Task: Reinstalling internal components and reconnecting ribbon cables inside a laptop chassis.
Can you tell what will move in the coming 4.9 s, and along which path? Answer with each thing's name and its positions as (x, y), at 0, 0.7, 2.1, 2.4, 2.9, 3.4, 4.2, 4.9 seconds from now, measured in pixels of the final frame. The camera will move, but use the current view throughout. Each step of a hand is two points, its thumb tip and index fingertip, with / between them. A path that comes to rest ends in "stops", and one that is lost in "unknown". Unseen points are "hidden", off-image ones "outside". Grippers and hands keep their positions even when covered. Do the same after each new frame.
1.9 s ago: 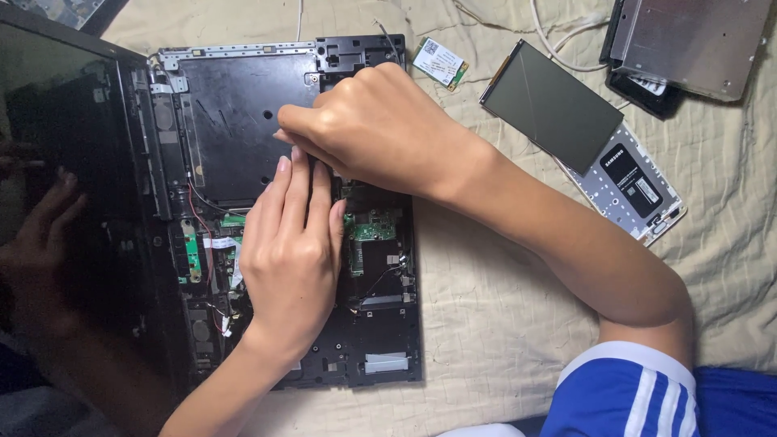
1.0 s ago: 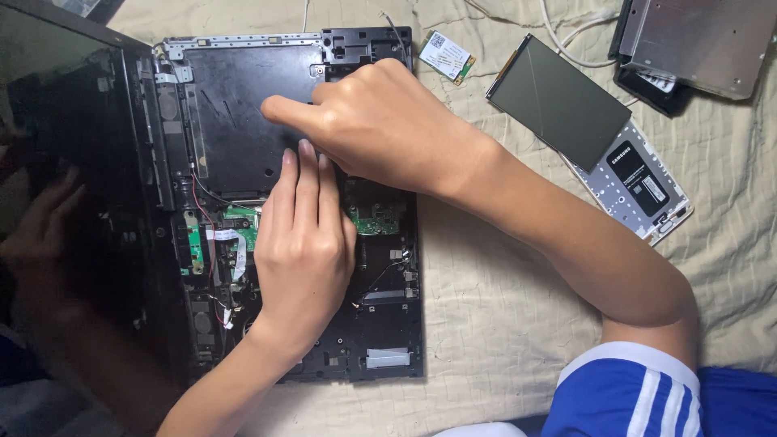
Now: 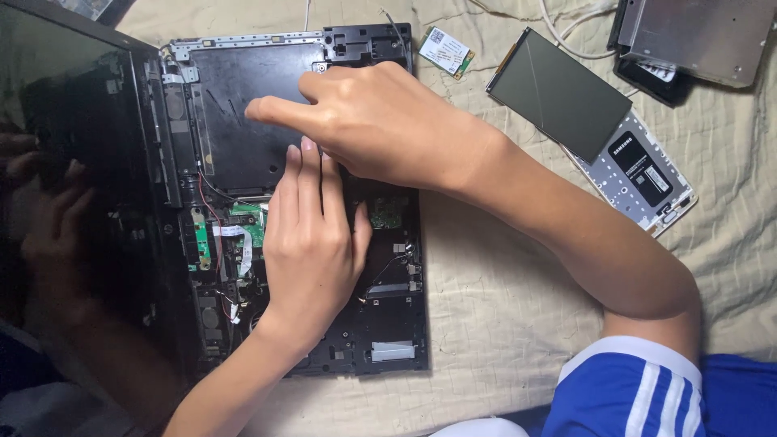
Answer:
black and grey looped cable bundle: hidden hidden hidden (347, 134) (351, 104) (352, 103) (347, 104) (347, 116)
left hand: (356, 200)/(324, 154) (353, 199)/(325, 151) (356, 199)/(325, 154) (355, 199)/(326, 154) (355, 196)/(327, 155) (352, 196)/(325, 153) (349, 200)/(345, 154) (351, 203)/(353, 162)
right hand: (330, 125)/(260, 108) (308, 114)/(322, 108) (344, 124)/(317, 107) (365, 110)/(341, 98) (392, 96)/(414, 101) (399, 105)/(414, 99) (386, 69)/(355, 46) (399, 128)/(393, 116)

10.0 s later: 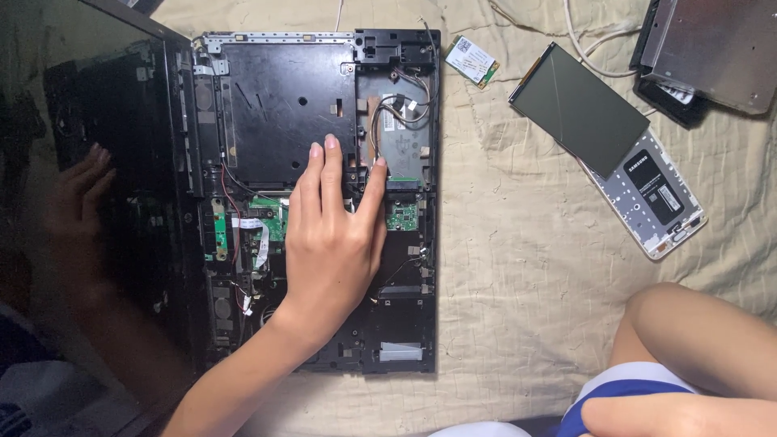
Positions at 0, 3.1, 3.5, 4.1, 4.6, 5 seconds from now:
left hand: (372, 201)/(379, 164) (374, 204)/(376, 170) (401, 242)/(377, 172) (379, 253)/(369, 194) stops

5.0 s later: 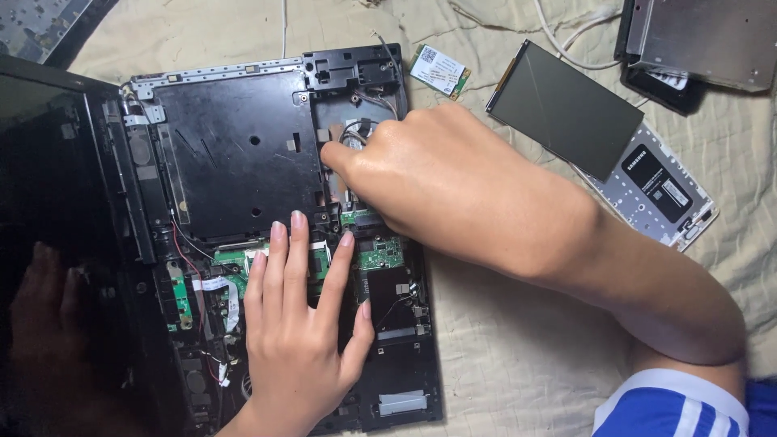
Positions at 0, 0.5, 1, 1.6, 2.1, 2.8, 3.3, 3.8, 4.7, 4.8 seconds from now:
right hand: (396, 168)/(358, 156) (391, 170)/(372, 177) (390, 171)/(370, 177) (382, 173)/(364, 176) (384, 171)/(365, 176) (380, 170)/(360, 173) stops

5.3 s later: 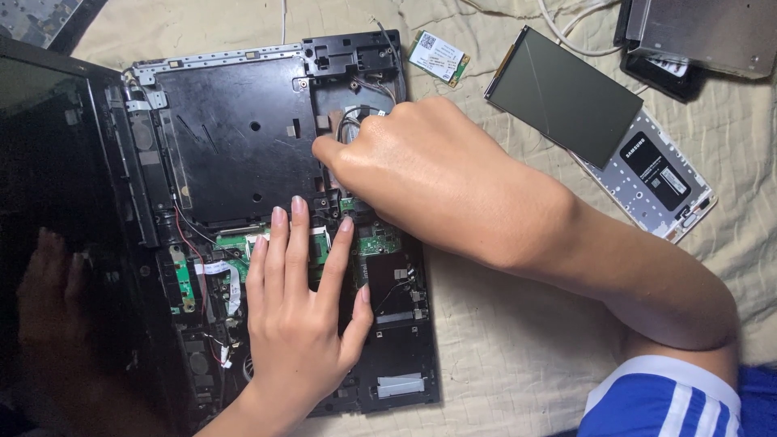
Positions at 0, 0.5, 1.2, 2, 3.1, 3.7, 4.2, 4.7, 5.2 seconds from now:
left hand: (362, 282)/(347, 222) (361, 284)/(338, 229) (363, 284)/(329, 227) stops

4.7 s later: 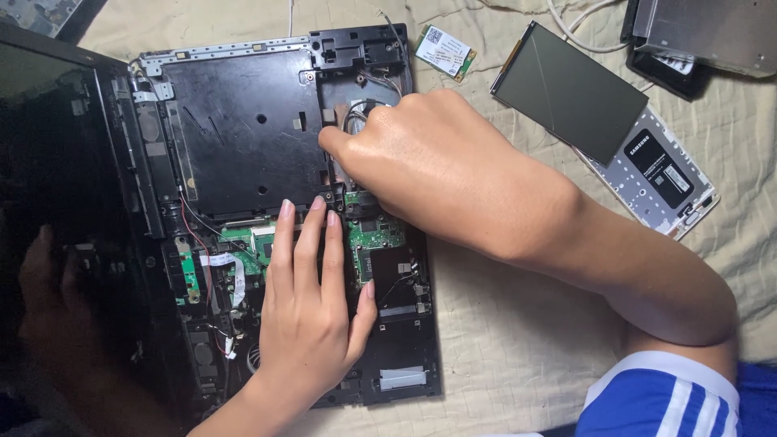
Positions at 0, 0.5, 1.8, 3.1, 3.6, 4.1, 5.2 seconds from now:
right hand: (389, 152)/(364, 149) (387, 152)/(362, 149) (386, 150)/(362, 150) (391, 151)/(365, 153) (419, 163)/(362, 143) (409, 139)/(367, 137) (396, 150)/(364, 132)

